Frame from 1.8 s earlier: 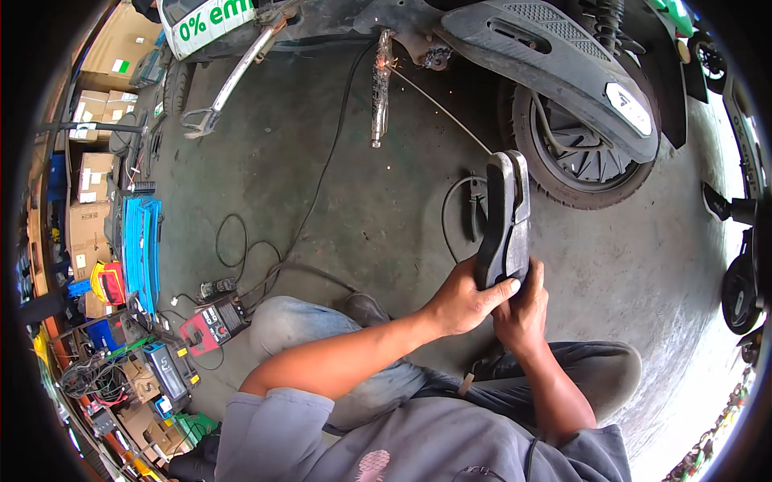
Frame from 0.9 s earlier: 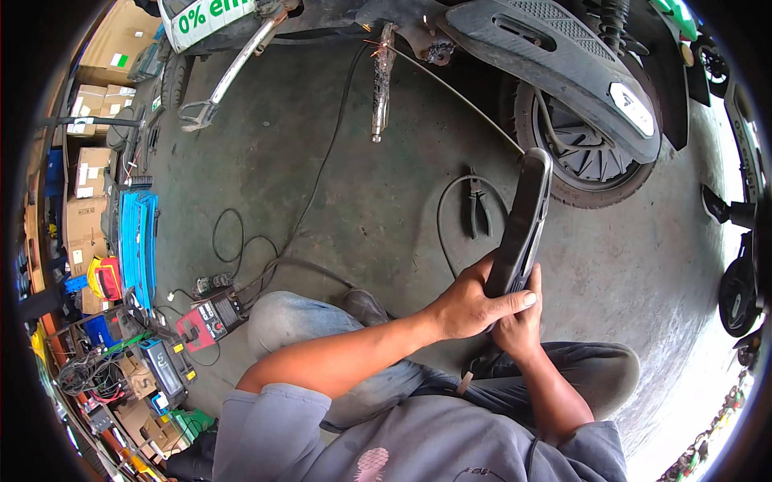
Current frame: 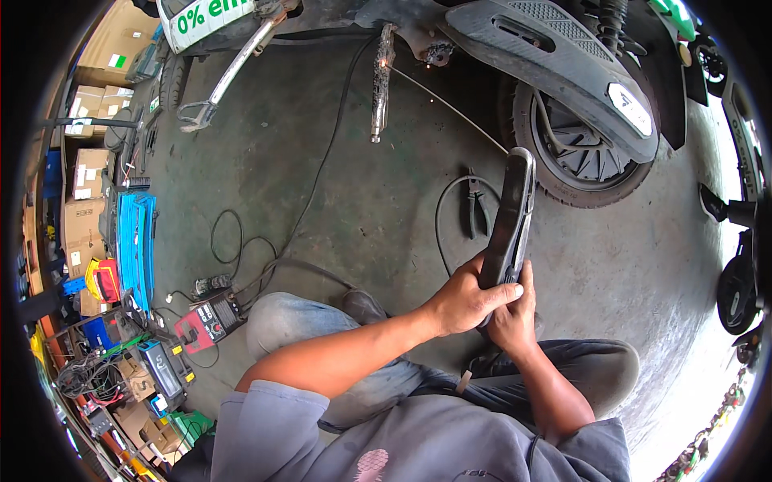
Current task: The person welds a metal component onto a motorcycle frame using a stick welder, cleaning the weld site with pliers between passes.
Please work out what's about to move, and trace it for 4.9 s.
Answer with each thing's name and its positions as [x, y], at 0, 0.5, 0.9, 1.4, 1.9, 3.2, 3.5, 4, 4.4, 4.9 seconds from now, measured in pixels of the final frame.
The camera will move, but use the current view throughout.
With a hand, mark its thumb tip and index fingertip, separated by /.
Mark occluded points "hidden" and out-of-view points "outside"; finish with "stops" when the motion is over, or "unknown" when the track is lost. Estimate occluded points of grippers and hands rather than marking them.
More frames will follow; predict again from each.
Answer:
black welding electrode holder with rod: [510, 223] [521, 224] [526, 219] [526, 215] [478, 217] [506, 227] [505, 236] [518, 227] [637, 200] [546, 219]
left hand: [516, 288]/[521, 270] [518, 290]/[526, 278] [522, 280]/[529, 268] [523, 276]/[529, 268] [517, 257]/[511, 236] [505, 279]/[509, 276] [504, 288]/[507, 287] [511, 288]/[506, 261] [500, 445]/[543, 401] [235, 347]/[215, 321]
right hand: [492, 286]/[504, 261] [497, 284]/[512, 264] [501, 277]/[514, 262] [501, 274]/[515, 261] [510, 267]/[530, 240] [488, 285]/[503, 268] [488, 293]/[503, 276] [497, 280]/[495, 272] [626, 239]/[622, 215] [526, 237]/[530, 239]

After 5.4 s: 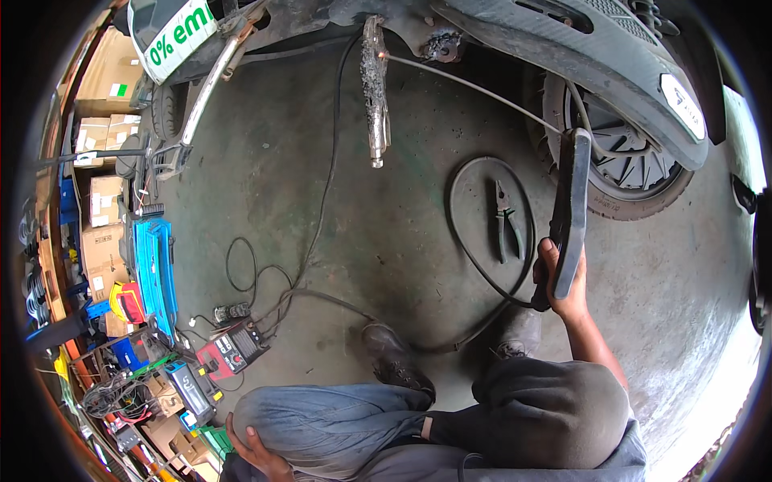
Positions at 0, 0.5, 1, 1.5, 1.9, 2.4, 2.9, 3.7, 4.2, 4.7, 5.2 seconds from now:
black welding electrode holder with rod: [568, 217] [560, 238] [579, 246] [568, 232] [572, 240] [549, 242] [584, 238] [557, 250] [562, 238] [555, 242] [556, 262]
right hand: [545, 241]/[553, 235] [536, 261]/[546, 252] [552, 265]/[574, 245] [550, 255]/[571, 232] [554, 261]/[580, 238] [548, 274]/[570, 239] [559, 259]/[575, 242] [547, 274]/[561, 250] [551, 261]/[568, 236] [546, 267]/[562, 244] [547, 282]/[560, 260]

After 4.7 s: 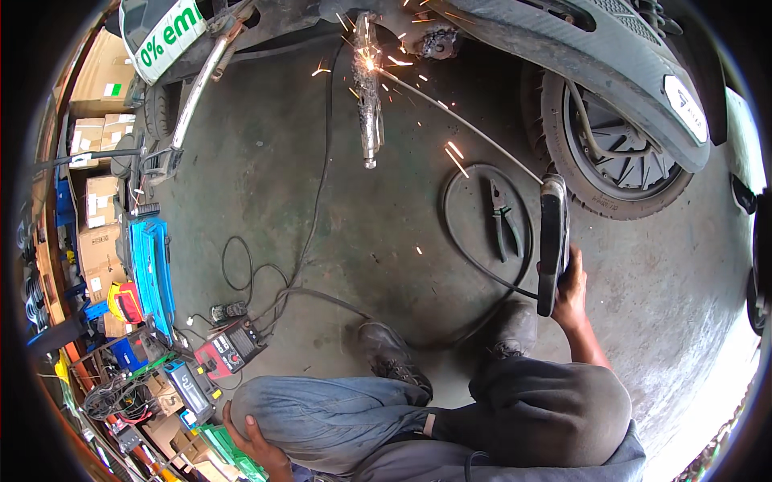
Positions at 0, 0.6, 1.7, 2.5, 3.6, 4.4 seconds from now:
black welding electrode holder with rod: [552, 241] [553, 262] [549, 246] [579, 246] [632, 254] [513, 315]
right hand: [543, 266]/[560, 244] [544, 281]/[558, 259] [542, 271]/[556, 246] [566, 270]/[585, 249] [625, 301]/[634, 262] [494, 359]/[540, 318]

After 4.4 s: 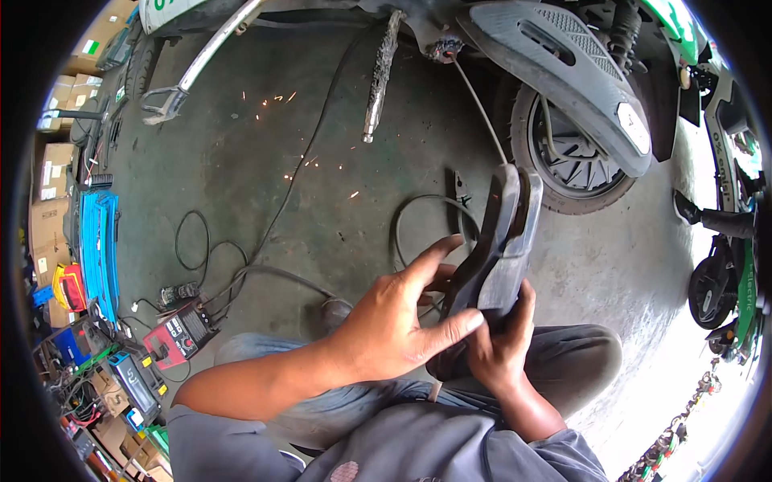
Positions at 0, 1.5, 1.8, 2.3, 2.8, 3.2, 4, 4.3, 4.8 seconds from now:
black welding electrode holder with rod: [497, 263] [506, 255] [507, 259] [488, 274] [486, 262] [481, 289] [435, 269] [445, 276] [473, 273]
left hand: [477, 324]/[456, 247] [484, 307]/[456, 282] [480, 326]/[430, 315] [473, 336]/[417, 327] [476, 327]/[418, 319] [474, 351]/[420, 338] [391, 411]/[363, 392] [384, 412]/[357, 394] [373, 420]/[365, 414]
right hand: [476, 310]/[513, 272] [475, 316]/[498, 277] [475, 322]/[499, 282] [463, 335]/[485, 290] [468, 321]/[485, 287] [473, 347]/[484, 311] [445, 311]/[465, 280] [455, 329]/[475, 294] [478, 272]/[475, 281]

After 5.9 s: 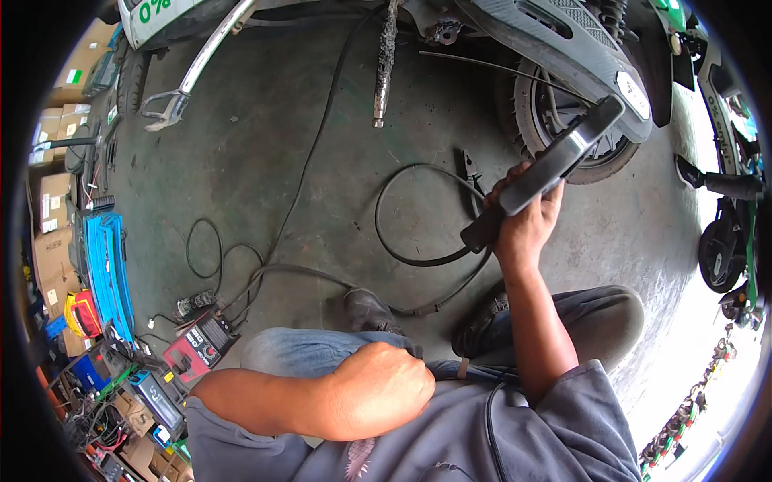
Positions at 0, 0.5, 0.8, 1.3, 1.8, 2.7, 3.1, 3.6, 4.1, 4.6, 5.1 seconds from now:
black welding electrode holder with rod: [549, 169] [525, 139] [520, 181] [530, 189] [517, 191] [528, 178] [540, 172] [539, 167] [588, 171] [561, 165] [559, 162]
left hand: [422, 405]/[400, 386] [426, 396]/[399, 377] [430, 396]/[404, 378] [433, 398]/[407, 379] [433, 399]/[407, 379] [435, 397]/[411, 378] stops
right hand: [529, 172]/[534, 169] [499, 148]/[505, 144] [482, 196]/[499, 187] [497, 206]/[509, 195] [486, 210]/[497, 196] [539, 206]/[544, 168] [544, 204]/[553, 168] [542, 201]/[552, 164] [573, 186]/[564, 172] [551, 201]/[555, 173] [547, 198]/[552, 170]

